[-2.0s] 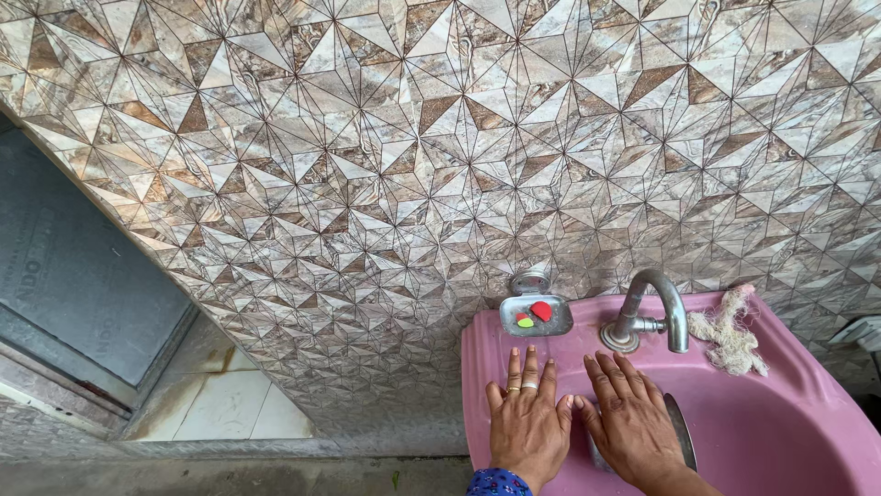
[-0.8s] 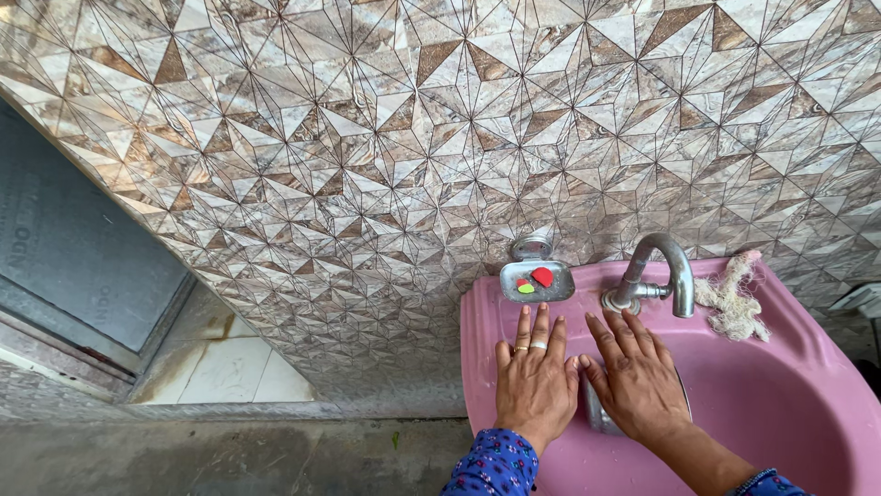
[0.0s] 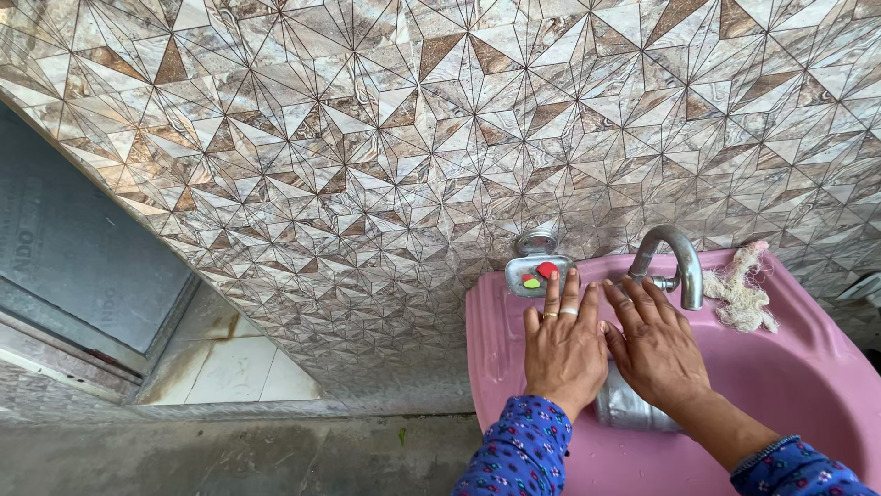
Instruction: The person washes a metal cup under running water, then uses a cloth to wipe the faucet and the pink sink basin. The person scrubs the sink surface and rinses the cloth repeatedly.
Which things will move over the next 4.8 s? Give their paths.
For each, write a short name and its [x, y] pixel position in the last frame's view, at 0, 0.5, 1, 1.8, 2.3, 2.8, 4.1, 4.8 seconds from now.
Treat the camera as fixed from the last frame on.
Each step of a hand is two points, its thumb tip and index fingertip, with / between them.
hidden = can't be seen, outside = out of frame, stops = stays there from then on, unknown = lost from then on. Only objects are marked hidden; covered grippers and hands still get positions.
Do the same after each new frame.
metal faucet handle: [668, 282] [668, 282] [668, 282] [668, 282] [668, 282] [668, 282] [686, 285] [654, 285]
left hand: [599, 324]/[589, 285] [600, 343]/[585, 302] [606, 348]/[585, 309] [608, 362]/[587, 319] [612, 368]/[594, 325] [629, 366]/[612, 322] [575, 378]/[555, 336] [595, 383]/[575, 344]
right hand: [605, 327]/[610, 282] [610, 342]/[617, 300] [614, 345]/[619, 302] [615, 360]/[624, 312] [620, 362]/[631, 311] [637, 363]/[645, 308] [694, 308]/[675, 271] [655, 402]/[650, 402]

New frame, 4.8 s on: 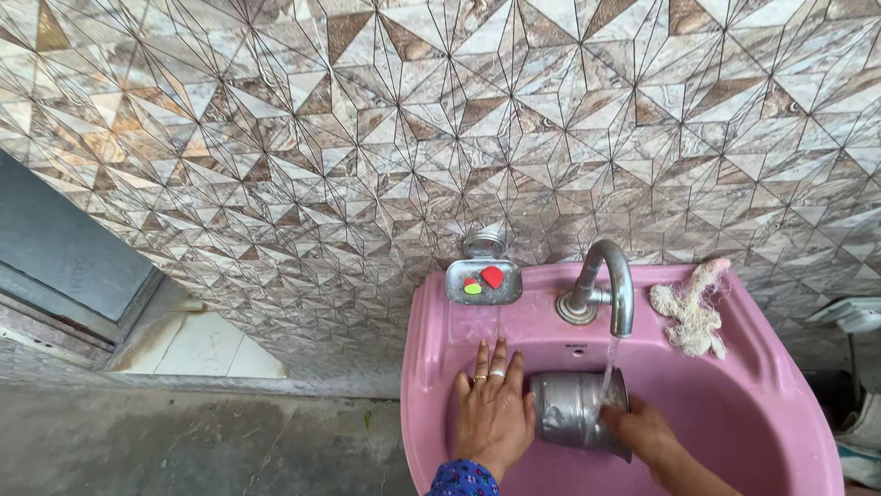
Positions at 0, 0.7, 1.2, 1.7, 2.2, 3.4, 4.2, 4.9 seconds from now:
steel cup: [578, 411] [601, 394] [598, 386] [603, 394] stops
left hand: [529, 396]/[515, 352] [565, 389]/[556, 353] [573, 359]/[573, 345] [585, 331]/[619, 330] [625, 351]/[626, 355] [562, 358]/[592, 365] [602, 277]/[623, 269] [562, 321]/[579, 321]
right hand: [604, 409]/[601, 408] [609, 449]/[588, 435] [586, 390]/[570, 385] [615, 337]/[601, 345] [595, 374]/[574, 355] [613, 348]/[601, 349] [610, 270]/[591, 250] [604, 248]/[591, 227]

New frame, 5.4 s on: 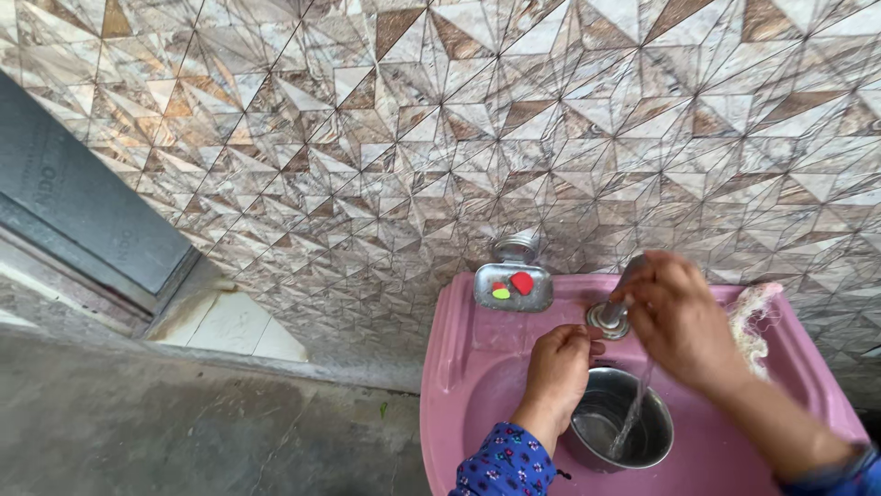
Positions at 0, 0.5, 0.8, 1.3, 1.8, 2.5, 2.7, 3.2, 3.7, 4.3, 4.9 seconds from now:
left hand: [581, 331]/[597, 334] [575, 328]/[595, 337] [597, 307]/[621, 317] [657, 268]/[663, 283] [634, 272]/[646, 296] [627, 288]/[654, 314] [636, 292]/[644, 296] [642, 306]/[626, 278] [647, 315]/[630, 295] [581, 342]/[579, 331] [569, 363]/[566, 342]
right hand: [631, 301]/[619, 292] [631, 256]/[614, 253] [645, 294]/[658, 266] [651, 349]/[664, 327] [656, 279]/[634, 305] [646, 272]/[636, 299] [648, 259]/[639, 293] [604, 362]/[634, 314] [627, 377]/[640, 324] [652, 375]/[646, 340] [658, 347]/[657, 322]

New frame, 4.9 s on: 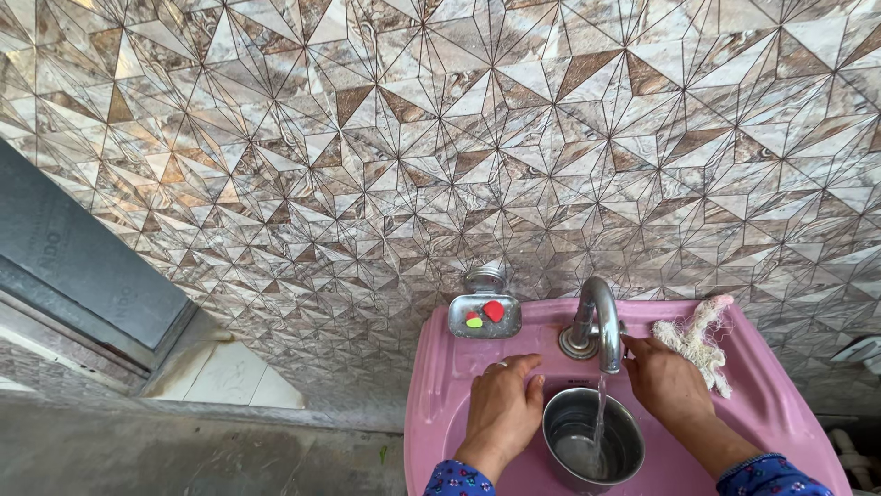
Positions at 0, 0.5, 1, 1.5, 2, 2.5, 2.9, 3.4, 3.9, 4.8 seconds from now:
metal faucet handle: [624, 342] [620, 344] [624, 347] [624, 345] [626, 346] [599, 331] [599, 331] [599, 331] [599, 331] [628, 333]
left hand: [539, 380]/[536, 361] [492, 419]/[487, 378] [535, 445]/[531, 396] [555, 481]/[560, 440] [570, 468]/[556, 452] [570, 473]/[558, 454] [568, 475]/[557, 453] [568, 475]/[557, 454] [568, 478]/[558, 454] [570, 460]/[560, 462]
right hand: [628, 362]/[626, 338] [624, 364]/[623, 346] [626, 365]/[624, 348] [627, 364]/[625, 345] [630, 361]/[626, 344] [630, 366]/[626, 346] [628, 368]/[622, 349] [626, 367]/[622, 348] [628, 366]/[622, 338] [630, 330]/[628, 320]

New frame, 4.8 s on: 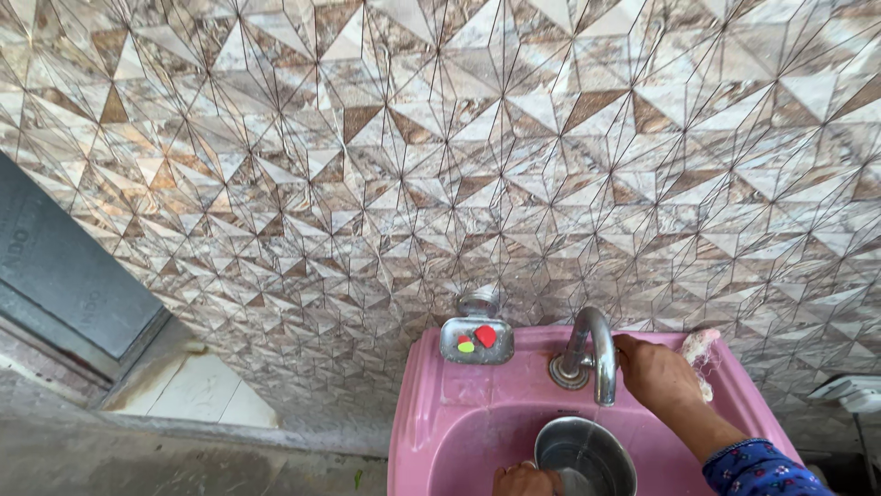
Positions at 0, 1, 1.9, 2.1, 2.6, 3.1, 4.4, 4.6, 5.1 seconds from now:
steel cup: [585, 460] [726, 485] [713, 402] [706, 395] [711, 390] [765, 410] [583, 405] [602, 374] [587, 351]
metal faucet handle: [618, 355] [598, 352] stops
left hand: [554, 481]/[543, 483] outside/[672, 473] [727, 379]/[675, 351] [708, 366]/[652, 352] [627, 324]/[618, 313] [618, 316]/[606, 302] [492, 350]/[493, 348] [466, 329]/[470, 329] [488, 368]/[496, 334]
right hand: [619, 352]/[617, 342] [668, 408]/[647, 413] [704, 328]/[680, 323] [716, 299]/[690, 304] [710, 376]/[733, 354] [659, 353]/[725, 330] [518, 372]/[566, 339] [545, 348]/[579, 313] [550, 325]/[595, 301]

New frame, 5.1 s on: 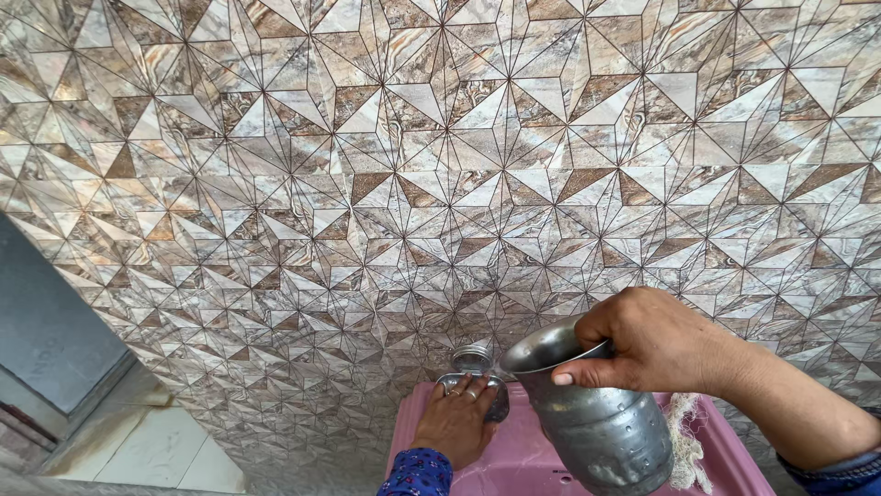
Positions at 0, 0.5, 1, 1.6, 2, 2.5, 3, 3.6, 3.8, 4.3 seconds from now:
steel cup: [592, 411] [566, 410] [590, 445] outside outside outside outside outside outside outside
red soap piece: [474, 395] [465, 401] [454, 407] [441, 402] stops
left hand: [483, 424]/[490, 388] [455, 418]/[470, 396] [452, 429]/[439, 373] [468, 452]/[463, 456] [451, 476]/[445, 484] outside outside outside outside [554, 492]/[563, 495]
right hand: [557, 384]/[597, 361] [543, 378]/[589, 362] [532, 412]/[577, 387] outside/[516, 457] outside outside outside outside outside outside

